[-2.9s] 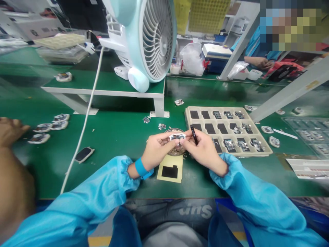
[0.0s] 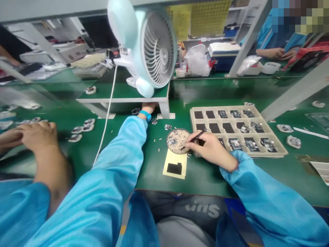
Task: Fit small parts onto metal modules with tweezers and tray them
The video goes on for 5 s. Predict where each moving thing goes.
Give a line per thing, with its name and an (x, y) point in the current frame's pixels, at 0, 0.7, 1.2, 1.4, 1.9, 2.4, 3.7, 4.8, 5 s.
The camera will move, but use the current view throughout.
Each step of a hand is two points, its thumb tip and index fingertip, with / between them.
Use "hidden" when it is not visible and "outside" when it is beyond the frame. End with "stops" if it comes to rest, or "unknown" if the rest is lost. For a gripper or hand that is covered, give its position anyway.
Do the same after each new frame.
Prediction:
black tweezers: (194, 139) (187, 150) (190, 146) (196, 138) (203, 136) (199, 141) (195, 140) stops
white watch-case module: hidden (171, 138) (175, 144) (175, 144) stops
left hand: (159, 94)/(157, 93) (176, 135)/(175, 132) (177, 143)/(180, 139) (177, 143)/(178, 138) (178, 139)/(178, 136) (179, 140)/(176, 137) (178, 144)/(177, 136) stops
right hand: (185, 145)/(186, 143) (179, 157)/(180, 154) (183, 148)/(186, 147) (191, 140)/(193, 138) (193, 138)/(195, 137) (188, 142)/(189, 141) (185, 145)/(184, 141) stops

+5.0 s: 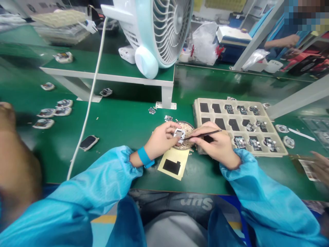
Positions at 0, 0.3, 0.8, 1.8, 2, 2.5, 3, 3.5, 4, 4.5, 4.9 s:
black tweezers: (204, 134) (203, 132) (212, 130) (213, 142) (213, 141) (209, 130) (278, 106) (268, 116) (220, 129) (210, 136) (206, 139)
white watch-case module: (179, 136) (182, 137) (183, 139) (183, 143) (184, 143) (185, 144) (181, 141) (180, 139) (181, 140) (180, 146) (174, 143)
small circuit board: (248, 125) (248, 125) (248, 125) (248, 125) (248, 125) (248, 125) (251, 124) (255, 123) (201, 130) (187, 143) (192, 150)
left hand: (181, 138)/(180, 129) (185, 140)/(185, 130) (187, 142)/(186, 132) (187, 145)/(190, 135) (188, 147)/(190, 137) (190, 148)/(187, 138) (187, 139)/(184, 134) (189, 140)/(185, 135) (189, 139)/(187, 135) (189, 136)/(188, 141) (187, 148)/(185, 150)
right hand: (191, 139)/(191, 136) (196, 135)/(197, 133) (203, 136)/(204, 133) (196, 145)/(195, 139) (198, 144)/(197, 141) (198, 131)/(201, 129) (271, 102)/(254, 106) (251, 119)/(255, 121) (203, 132)/(205, 136) (192, 147)/(197, 146) (192, 149)/(198, 150)

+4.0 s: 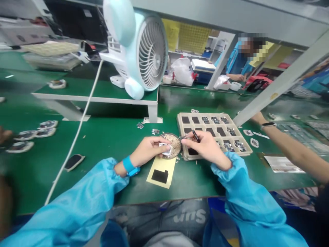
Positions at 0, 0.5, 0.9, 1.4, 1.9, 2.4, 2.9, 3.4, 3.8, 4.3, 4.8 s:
black tweezers: (195, 136) (188, 143) (186, 145) (185, 148) (190, 138) (188, 141) (187, 142) (188, 143) stops
white watch-case module: (166, 149) (166, 154) (161, 152) (160, 153) (170, 149) (172, 145) (172, 144) (173, 146) (173, 146) (173, 148) (172, 149)
small circuit board: (181, 138) (170, 150) (175, 157) (175, 157) (176, 144) (173, 144) (172, 144) (174, 144) (174, 145) hidden hidden
left hand: (173, 147)/(172, 145) (172, 144)/(172, 150) (172, 156)/(170, 157) (170, 155)/(170, 157) (169, 143)/(172, 142) (172, 151)/(174, 137) (174, 151)/(173, 137) (175, 152)/(174, 138) (175, 152)/(175, 140) (175, 153)/(177, 144) (173, 152)/(177, 145)
right hand: (182, 140)/(186, 143) (174, 153)/(179, 153) (176, 155)/(181, 156) (176, 154)/(182, 156) (181, 141)/(183, 147) (178, 143)/(183, 149) (177, 143)/(181, 149) (175, 148)/(180, 141) (175, 149)/(179, 142) (174, 152)/(179, 151) (174, 153)/(178, 150)

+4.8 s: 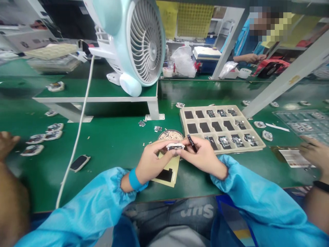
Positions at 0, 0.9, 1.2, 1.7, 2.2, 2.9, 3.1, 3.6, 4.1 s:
black tweezers: (192, 143) (187, 147) (187, 147) (200, 134) (190, 139) (188, 153) (190, 148) (181, 155) (188, 150)
white watch-case module: (175, 147) (175, 147) (178, 146) (171, 141) (136, 113) (129, 113) stops
white watch-case module: (180, 105) (180, 105) (180, 105) (180, 105) (180, 105) (179, 105) (179, 105) (153, 139) (157, 141)
left hand: (176, 150)/(180, 143) (173, 151)/(178, 146) (173, 150)/(177, 146) (167, 142)/(167, 141) (135, 113)/(132, 111) (176, 107)/(170, 103) (178, 107)/(172, 104) (169, 147)/(170, 132) (171, 149)/(174, 134)
right hand: (177, 151)/(181, 149) (177, 152)/(176, 148) (178, 151)/(178, 151) (190, 136)/(191, 137) (184, 138)/(184, 142) (184, 161)/(188, 161) (182, 158)/(183, 157) (174, 162)/(175, 159) (181, 153)/(182, 152)

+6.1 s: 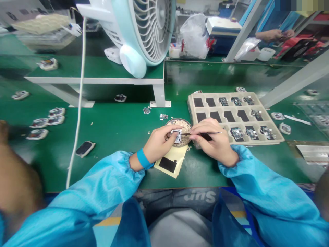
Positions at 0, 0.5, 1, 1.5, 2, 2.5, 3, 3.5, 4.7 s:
black tweezers: (203, 133) (203, 134) (206, 132) (208, 127) (227, 124) (229, 126) (208, 116) (201, 114) (193, 122)
white watch-case module: (176, 136) (177, 136) (177, 134) (176, 130) (177, 128) (181, 129) (181, 132) (178, 131) (187, 124)
small circuit board: hidden hidden hidden hidden (221, 128) (222, 125) (205, 123) (185, 120) (178, 125)
left hand: (177, 134)/(182, 128) (177, 133)/(182, 128) (177, 132)/(182, 126) (173, 126)/(178, 120) (177, 128)/(173, 122) (180, 127)/(173, 120) (179, 128)/(172, 122) (177, 125)/(172, 123) (177, 133)/(176, 117)
right hand: (190, 136)/(191, 135) (191, 137)/(193, 136) (191, 137)/(193, 134) (202, 129)/(203, 129) (221, 128)/(224, 128) (222, 135)/(226, 127) (209, 122)/(213, 119) (190, 122)/(192, 126) (183, 129)/(189, 135)

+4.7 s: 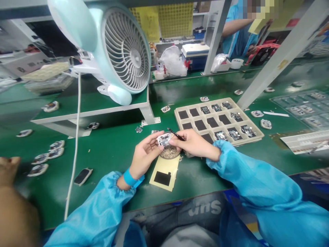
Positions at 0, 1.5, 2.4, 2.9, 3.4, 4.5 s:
left hand: (164, 147)/(163, 133) (167, 148)/(166, 136) (166, 146)/(165, 135) (166, 146)/(163, 142) (164, 147)/(165, 144) unknown
right hand: (168, 142)/(176, 147) (167, 144)/(169, 137) (168, 145)/(169, 142) (167, 145)/(169, 143) (169, 146)/(167, 142) (174, 142)/(174, 140)

